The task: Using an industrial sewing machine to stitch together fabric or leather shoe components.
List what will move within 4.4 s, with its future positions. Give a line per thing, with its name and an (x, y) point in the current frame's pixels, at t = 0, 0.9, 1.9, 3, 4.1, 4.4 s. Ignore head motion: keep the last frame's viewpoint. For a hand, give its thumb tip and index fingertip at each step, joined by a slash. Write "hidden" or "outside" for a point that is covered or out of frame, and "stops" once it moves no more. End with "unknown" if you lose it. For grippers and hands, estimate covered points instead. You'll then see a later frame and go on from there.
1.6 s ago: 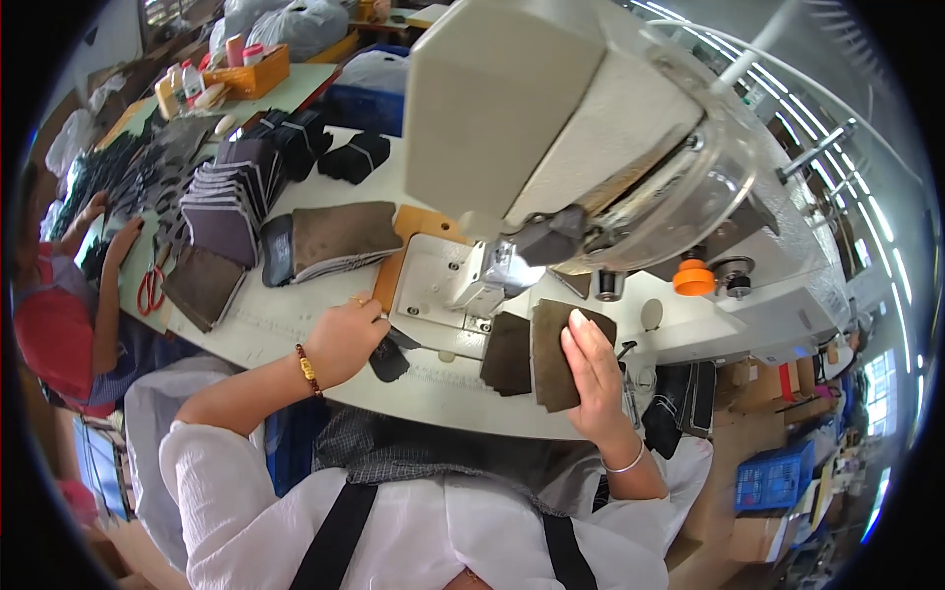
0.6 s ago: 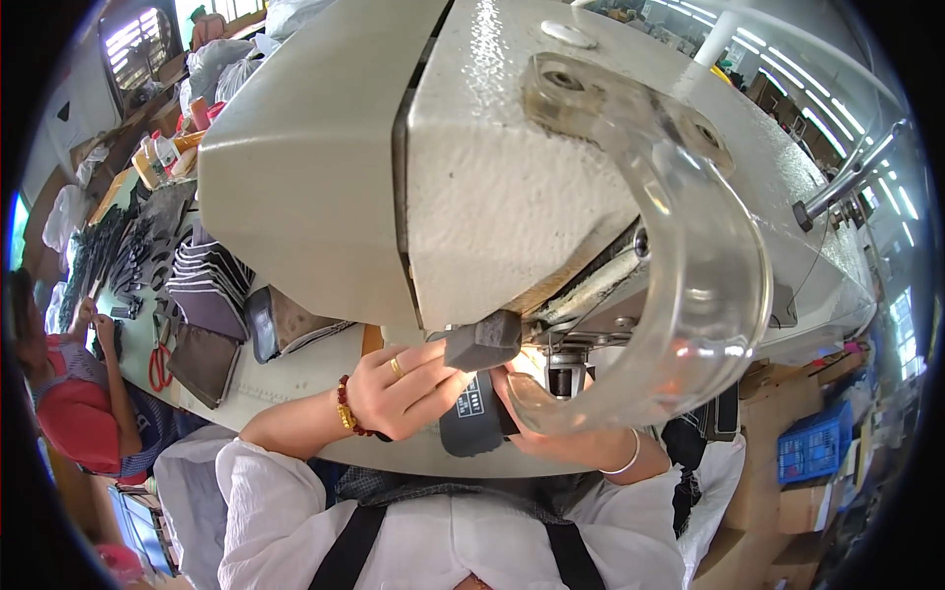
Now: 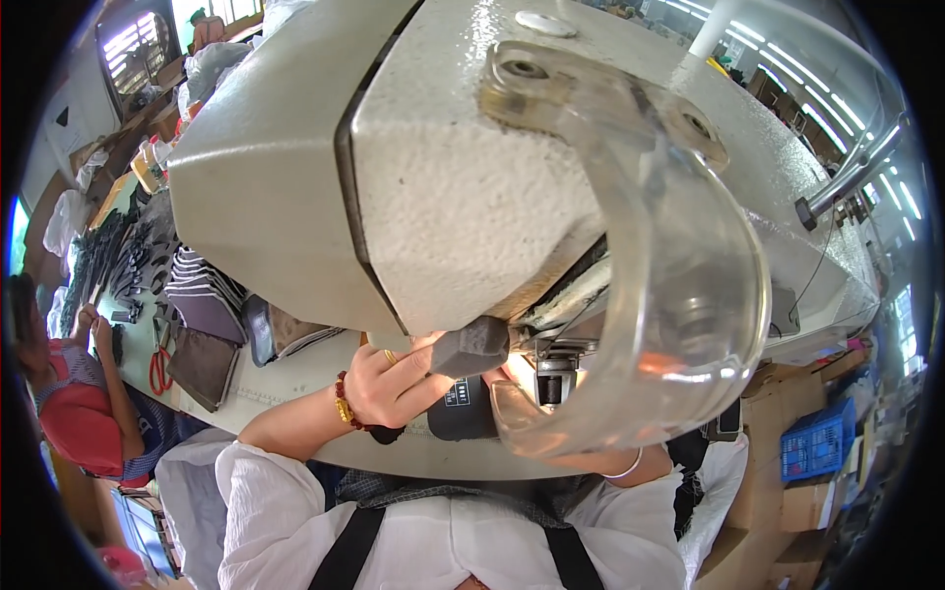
black oval label patch: (461, 412) (443, 405) (419, 366) (442, 392) (436, 385) hidden
brown fabric panel: (497, 408) (484, 410) (480, 396) (500, 375) hidden hidden
left hand: (432, 360)/(441, 362) (429, 361)/(440, 346) (427, 354)/(450, 332) (434, 374)/(447, 364) (427, 361)/(439, 353) (424, 339)/(433, 337)
right hand: (513, 407)/(527, 419) (546, 369)/(494, 353) (513, 376)/(486, 347) (495, 407)/(477, 402) (501, 379)/(468, 369) (507, 361)/(477, 355)

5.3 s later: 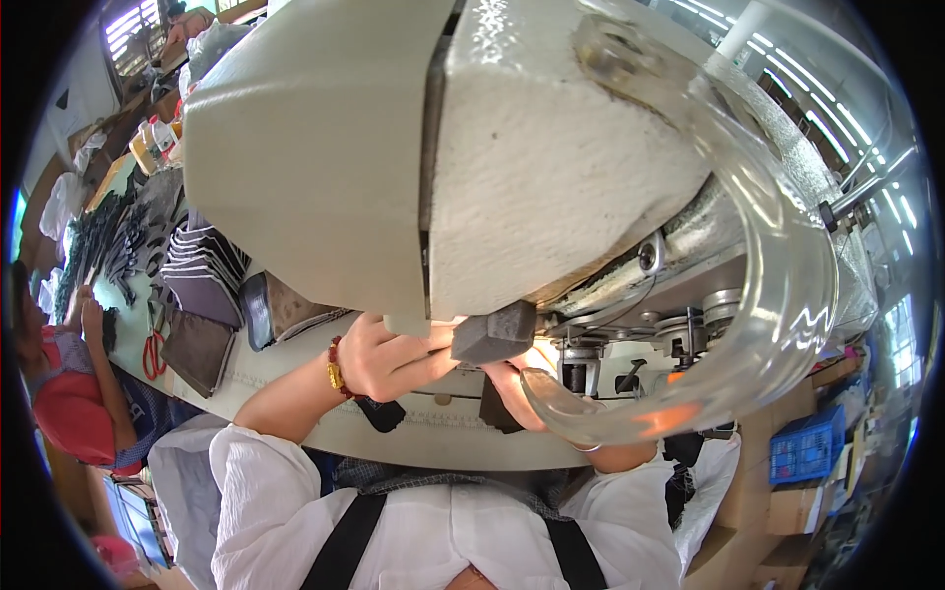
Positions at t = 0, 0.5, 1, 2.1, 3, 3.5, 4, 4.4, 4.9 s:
black oval label patch: hidden hidden hidden hidden (256, 295) (257, 315) stops
black oval label patch: (381, 413) (381, 413) (381, 413) (381, 413) (381, 413) (374, 399) (415, 400) (481, 393) (452, 395)
brown fabric panel: (499, 406) (499, 406) (499, 406) (499, 406) (520, 383) (523, 387) (487, 391) (518, 383) (491, 401)
left hand: (442, 347)/(444, 346) (431, 346)/(438, 347) (432, 329)/(440, 324) (436, 297)/(440, 276) (263, 277)/(256, 246) (369, 401)/(374, 389) (400, 370)/(432, 349) (449, 367)/(469, 348) (431, 362)/(433, 355)
right hand: (505, 356)/(481, 345) (505, 373)/(483, 353) (517, 356)/(504, 334) (539, 359)/(528, 341) (547, 421)/(530, 378) (557, 399)/(528, 363) (521, 396)/(490, 350) (521, 390)/(494, 351) (532, 362)/(494, 349)

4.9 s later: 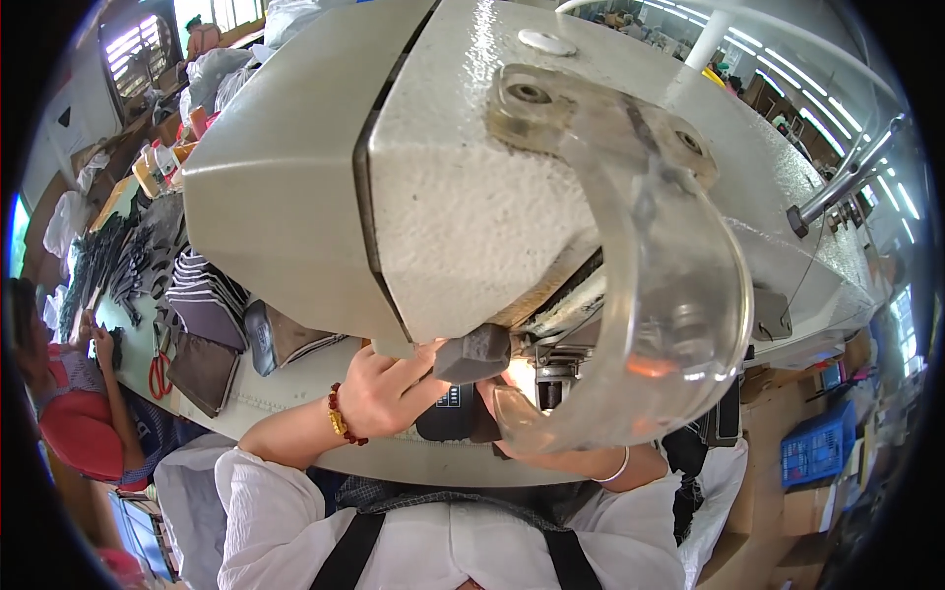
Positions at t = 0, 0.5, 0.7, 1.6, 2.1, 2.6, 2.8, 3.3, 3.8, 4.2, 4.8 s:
black oval label patch: (447, 413) (444, 411) (443, 412) (439, 403) (423, 386) (441, 401) (442, 403) (442, 406) hidden hidden hidden
brown fabric panel: (486, 419) (482, 417) (481, 418) (479, 408) (470, 401) (488, 385) (489, 381) (492, 387) hidden hidden hidden
left hand: (428, 383)/(429, 376) (428, 380)/(431, 369) (427, 377)/(436, 365) (425, 370)/(445, 350) (419, 384)/(439, 357) (424, 379)/(444, 365) (428, 385)/(445, 373) (425, 384)/(443, 375) (425, 354)/(438, 348) (426, 352)/(438, 351) (428, 369)/(445, 367)
right hand: (528, 379)/(489, 368) (529, 365)/(491, 356) (530, 362)/(488, 351) (511, 386)/(486, 361) (496, 402)/(479, 391) (486, 402)/(482, 398) (491, 405)/(474, 399) (502, 395)/(473, 401) (512, 365)/(481, 361) (492, 378)/(484, 358) (521, 352)/(489, 349)

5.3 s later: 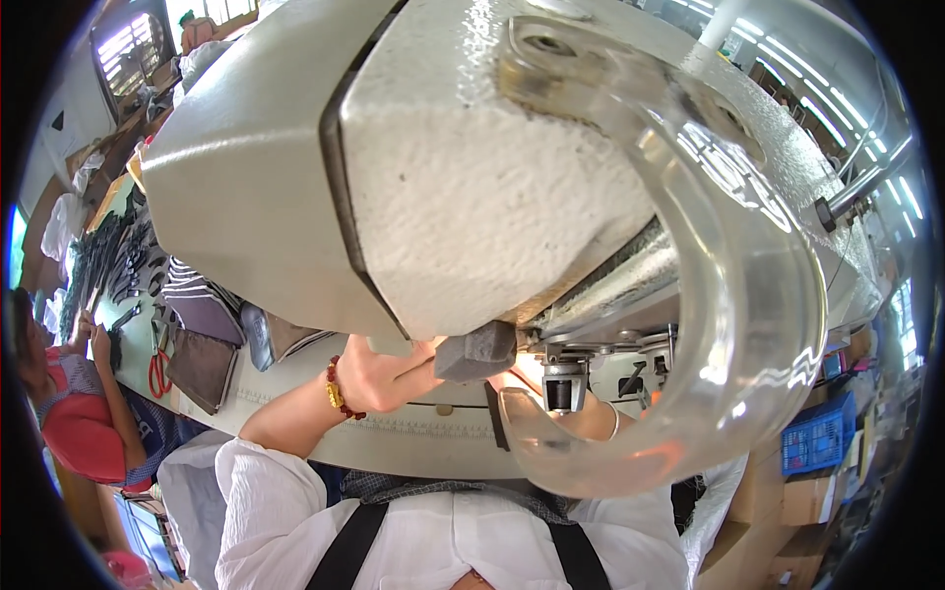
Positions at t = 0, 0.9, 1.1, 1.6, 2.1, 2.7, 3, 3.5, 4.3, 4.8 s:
black oval label patch: hidden hidden hidden (330, 236) (256, 329) hidden hidden hidden hidden hidden
brown fabric panel: hidden hidden hidden (384, 218) (304, 305) hidden hidden hidden hidden hidden
stack of brown panels with black labels: (285, 345) (285, 345) (285, 345) (285, 345) (282, 337) (305, 330) (290, 385) (315, 450) (360, 444) (224, 521)
left hand: (426, 361)/(427, 361) (445, 333)/(449, 310) (431, 309)/(435, 285) (344, 222)/(350, 202) (255, 307)/(232, 283) (291, 330)/(339, 321) (291, 370)/(326, 350) (350, 476)/(273, 368) (397, 454)/(358, 372) (235, 550)/(244, 506)
right hand: (503, 377)/(479, 369) (516, 360)/(512, 335) (540, 345)/(529, 325) (431, 466)/(411, 456) (305, 297)/(305, 249) (284, 273)/(325, 274) (300, 376)/(302, 310) (392, 459)/(341, 389) (452, 441)/(415, 387) (242, 524)/(231, 469)

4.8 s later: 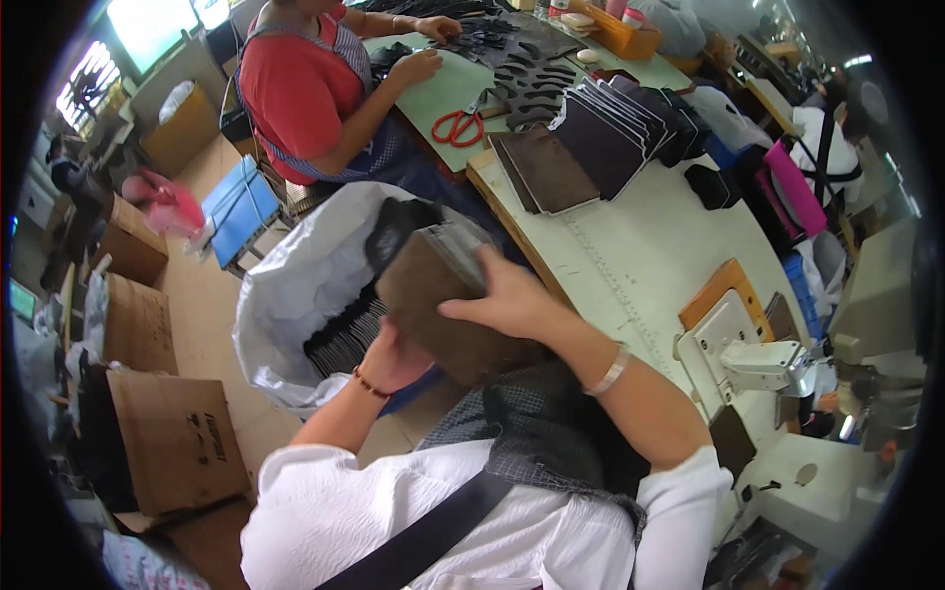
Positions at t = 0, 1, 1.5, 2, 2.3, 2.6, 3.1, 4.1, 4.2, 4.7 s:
stack of brown panels with black labels: (446, 295) (443, 269) (436, 271) (444, 267) (444, 271) (446, 273) (448, 278) hidden hidden hidden
left hand: (386, 320)/(437, 295) (441, 264)/(432, 272) (458, 253)/(415, 267) (473, 244)/(426, 249) (465, 259)/(437, 232) (477, 283)/(480, 262) (486, 298)/(482, 285) (631, 446)/(659, 449) (651, 455)/(680, 455) (684, 450)/(699, 448)
right hand: (443, 312)/(479, 260) (476, 231)/(470, 213) (441, 285)/(442, 255) (464, 275)/(467, 238) (464, 302)/(468, 287) (453, 353)/(465, 330) (455, 357)/(456, 336) (675, 494)/(689, 487) (674, 501)/(688, 496) (693, 501)/(704, 497)

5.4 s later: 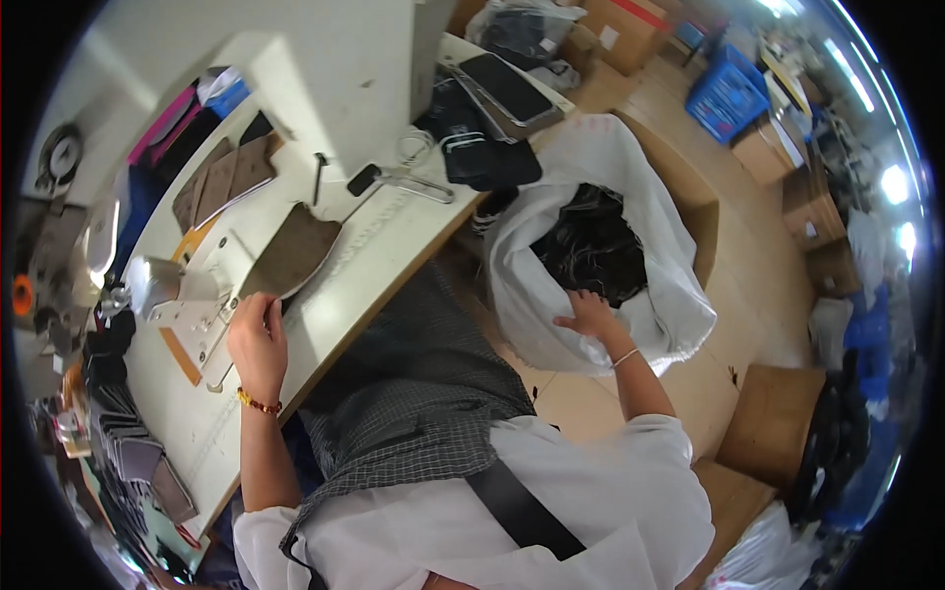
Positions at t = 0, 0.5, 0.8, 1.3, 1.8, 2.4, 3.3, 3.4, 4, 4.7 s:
brown panel with white backing: (292, 254) (442, 316) (586, 239) hidden hidden hidden hidden hidden hidden hidden
tall stack of white-edged dark panels: (133, 450) (133, 450) (133, 450) (133, 450) (133, 450) (147, 434) (148, 435) (149, 436) (153, 453) (167, 483)
left hand: (273, 301)/(272, 303) (421, 394)/(429, 381) (367, 371)/(363, 352) (173, 472)/(162, 469) (180, 518)/(187, 512) (170, 503)/(178, 496) (122, 471)/(139, 463) (123, 470)/(140, 463) (137, 474)/(145, 464) (163, 495)/(160, 470)
right hand: (554, 321)/(568, 290) (447, 332)/(430, 301) (588, 261)/(587, 243) (550, 264)/(541, 251) (186, 451)/(156, 435) (104, 404)/(105, 378) (110, 430)/(128, 418) (109, 430)/(128, 422) (112, 442)/(133, 411) (224, 548)/(160, 520)

